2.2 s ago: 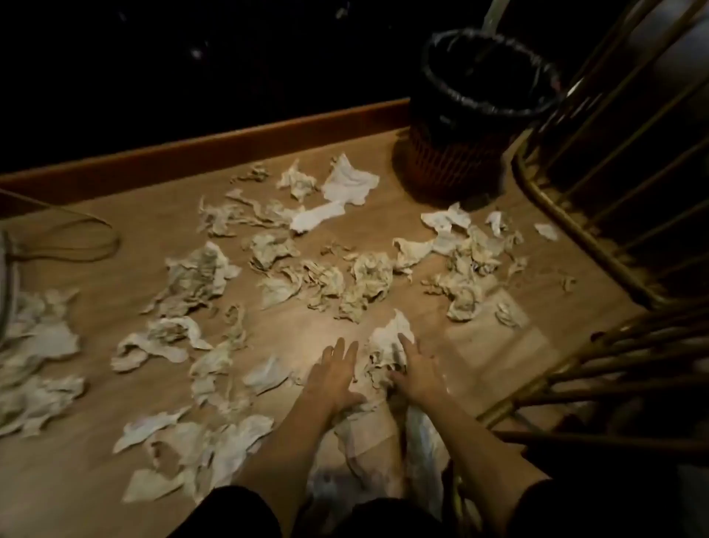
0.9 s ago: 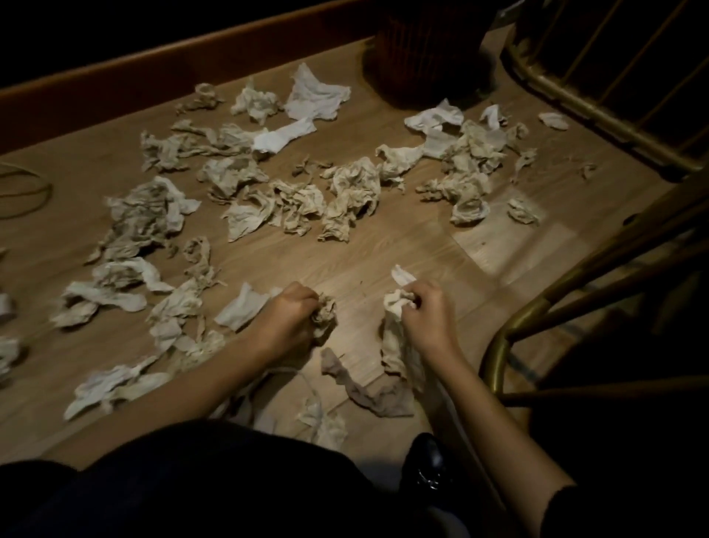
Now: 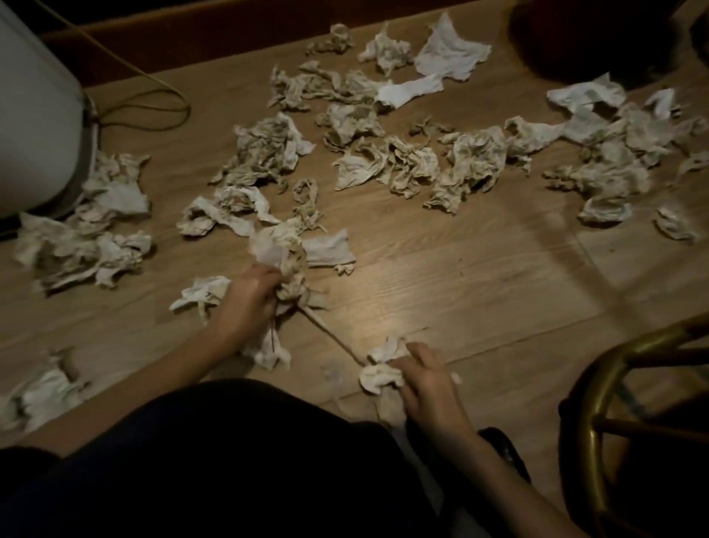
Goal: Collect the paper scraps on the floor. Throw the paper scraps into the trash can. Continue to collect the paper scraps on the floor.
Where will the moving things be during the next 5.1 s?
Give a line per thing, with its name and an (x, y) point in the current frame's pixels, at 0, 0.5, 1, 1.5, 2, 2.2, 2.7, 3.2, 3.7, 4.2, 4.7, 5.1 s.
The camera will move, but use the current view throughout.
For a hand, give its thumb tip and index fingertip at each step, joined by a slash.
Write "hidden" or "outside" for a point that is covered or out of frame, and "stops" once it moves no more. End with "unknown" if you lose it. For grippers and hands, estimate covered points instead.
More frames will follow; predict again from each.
large bunch of crumpled paper scraps: (305, 300) (263, 232) (257, 181) (258, 157) (282, 151) (346, 11) outside outside hidden hidden hidden hidden
bunch of white and beige paper scraps: (612, 150) (612, 150) (612, 150) (612, 150) (612, 150) (612, 150) (612, 150) (612, 150) (612, 150) (612, 150) (594, 140) (621, 121)
left hand: (262, 301)/(283, 281) (222, 259)/(219, 222) (214, 212)/(220, 191) (236, 192)/(244, 177) (228, 158)/(245, 130) (289, 16)/outside outside outside outside (545, 150)/(560, 149) (582, 123)/(610, 108) (593, 94)/(607, 95)
right hand: (398, 387)/(382, 364) (311, 249)/(313, 225) (306, 185)/(303, 183) (293, 144)/(280, 125) (332, 149)/(318, 140) (396, 25)/(385, 12) outside outside outside (598, 174)/(592, 154) (623, 147)/(644, 106) (696, 132)/outside

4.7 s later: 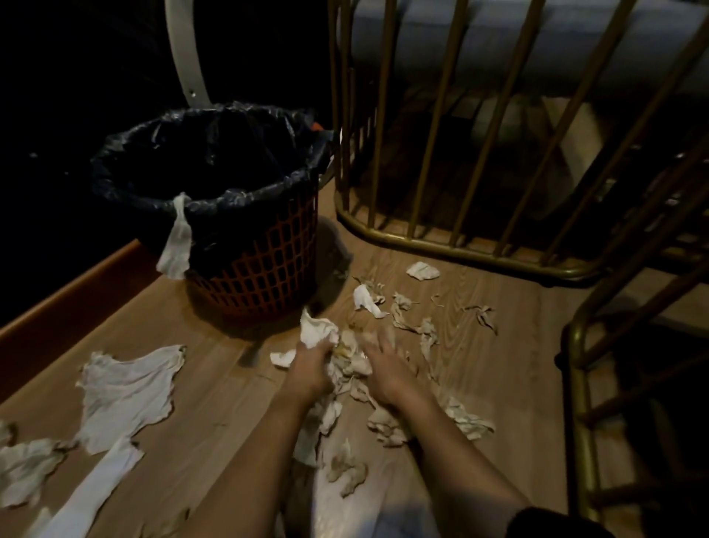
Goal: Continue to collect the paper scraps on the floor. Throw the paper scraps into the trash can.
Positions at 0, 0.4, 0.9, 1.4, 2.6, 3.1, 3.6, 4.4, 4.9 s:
bunch of white and beige paper scraps: (346, 364) (352, 343) (388, 334) (389, 338) hidden hidden hidden hidden hidden
small bunch of beige paper scraps: hidden hidden hidden hidden hidden (339, 381) (323, 358) (361, 488) (332, 454)
small white paper wad: (422, 271) (422, 271) (422, 271) (422, 271) (422, 271) (420, 271) (428, 297) (443, 347) (472, 330)
left hand: (323, 378)/(334, 342) (309, 357)/(321, 351) (367, 315)/(379, 283) (370, 329)/(372, 333) (312, 165)/(327, 147) (335, 391)/(359, 361) (325, 353)/(331, 347) (355, 514)/(367, 482) (322, 462)/(331, 439)
right hand: (372, 374)/(357, 329) (409, 336)/(403, 308) (424, 352)/(405, 332) (425, 345)/(411, 319) (339, 118)/(334, 112) (417, 286)/(409, 276) (342, 280)/(336, 274) (449, 364)/(437, 355) (477, 340)/(470, 336)

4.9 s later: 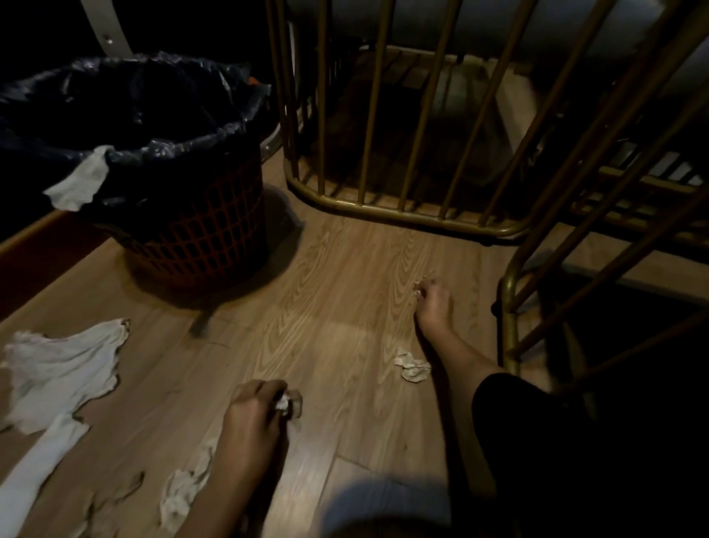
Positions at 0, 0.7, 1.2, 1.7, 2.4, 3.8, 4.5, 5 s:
small bunch of beige paper scraps: (287, 404) (235, 510) (295, 370) (252, 374) (131, 135) hidden hidden hidden
small white paper wad: (420, 286) (383, 347) (424, 287) (348, 299) hidden hidden hidden hidden
white tissue sheet with scraps: (64, 372) (64, 372) (64, 372) (64, 372) (64, 372) (23, 435) outside outside
left hand: (278, 411)/(286, 391) (238, 531)/(247, 480) (299, 353)/(308, 336) (253, 357)/(264, 330) (113, 95)/(105, 72) outside/(2, 463) outside outside
right hand: (424, 295)/(418, 292) (386, 343)/(383, 344) (426, 283)/(423, 278) (348, 287)/(342, 297) (155, 99)/(156, 98) (162, 408)/(143, 405) outside outside

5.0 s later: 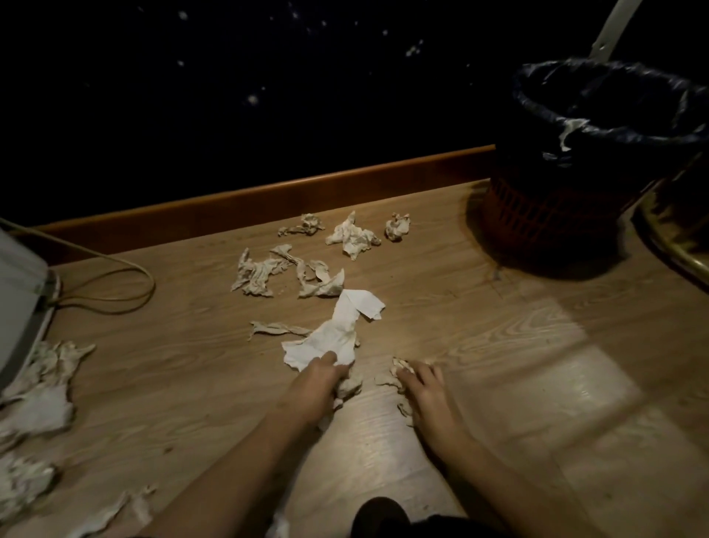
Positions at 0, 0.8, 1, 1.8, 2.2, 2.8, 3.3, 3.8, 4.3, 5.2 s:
white tissue sheet with scraps: (330, 336) (268, 341) (286, 346) (447, 102) (610, 61) hidden hidden hidden hidden hidden
bunch of twisted paper scraps: (319, 257) (319, 257) (319, 257) (319, 257) (319, 257) (319, 257) (366, 234) (365, 249) (288, 276) (287, 285)
narrow white tissue strip: (572, 132) (572, 132) (572, 132) (572, 132) (572, 132) (607, 113) hidden hidden hidden hidden
left hand: (333, 391)/(350, 374) (288, 354)/(287, 343) (309, 390)/(305, 361) (419, 128)/(417, 133) (627, 61)/(620, 23) (439, 168)/(462, 149) (364, 230)/(369, 211) (361, 240)/(366, 239) (267, 275)/(282, 248) (291, 305)/(299, 304)
right hand: (407, 394)/(397, 373) (356, 364)/(344, 352) (364, 360)/(350, 355) (497, 105)/(486, 93) (623, 71)/(620, 69) (610, 115)/(606, 120) (420, 216)/(413, 199) (398, 233)/(393, 225) (313, 257)/(312, 257) (302, 254)/(296, 254)

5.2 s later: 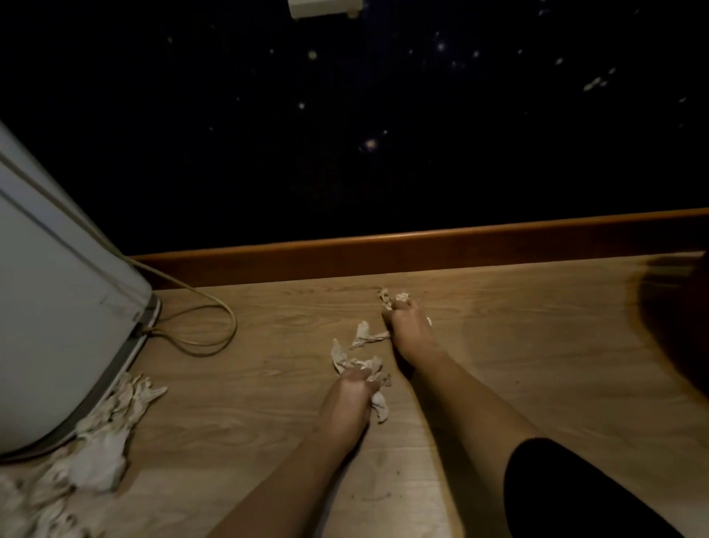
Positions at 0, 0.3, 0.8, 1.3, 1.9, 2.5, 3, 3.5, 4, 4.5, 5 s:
bunch of twisted paper scraps: (371, 355) (366, 381) (421, 374) outside hidden hidden hidden hidden hidden hidden hidden
left hand: (375, 396)/(384, 394) (338, 414)/(349, 415) (392, 376)/(405, 378) outside (702, 215)/outside outside outside outside outside outside outside
right hand: (395, 323)/(388, 320) (387, 370)/(381, 364) (467, 381)/(450, 370) outside outside outside/(360, 517) outside outside outside outside outside

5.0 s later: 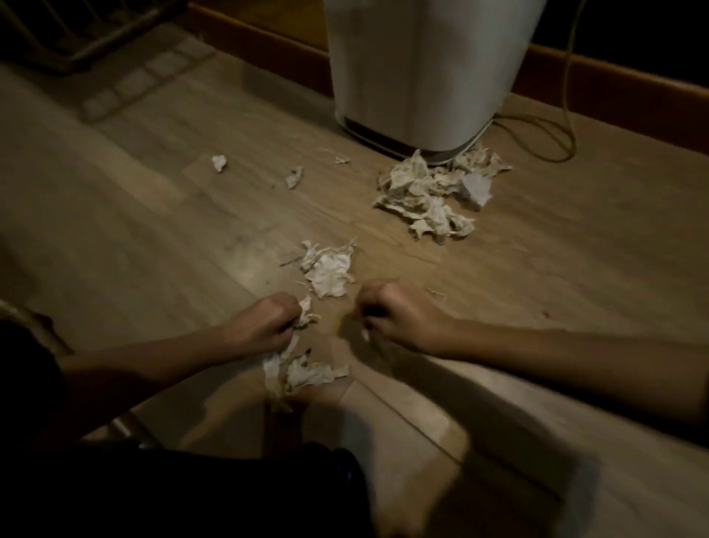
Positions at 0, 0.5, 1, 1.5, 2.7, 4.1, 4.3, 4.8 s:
handful of torn paper scraps: (316, 316) (325, 281) (303, 269) (299, 268) (633, 186) hidden hidden hidden
left hand: (293, 325)/(285, 329) (320, 273)/(338, 252) (292, 258)/(298, 251) (277, 257)/(282, 249) (583, 159)/(589, 162) outside outside (424, 202)/(445, 176)
right hand: (369, 316)/(360, 316) (292, 383)/(300, 386) (329, 290)/(324, 288) (337, 301)/(331, 306) (633, 216)/(635, 219) outside outside (474, 189)/(474, 153)

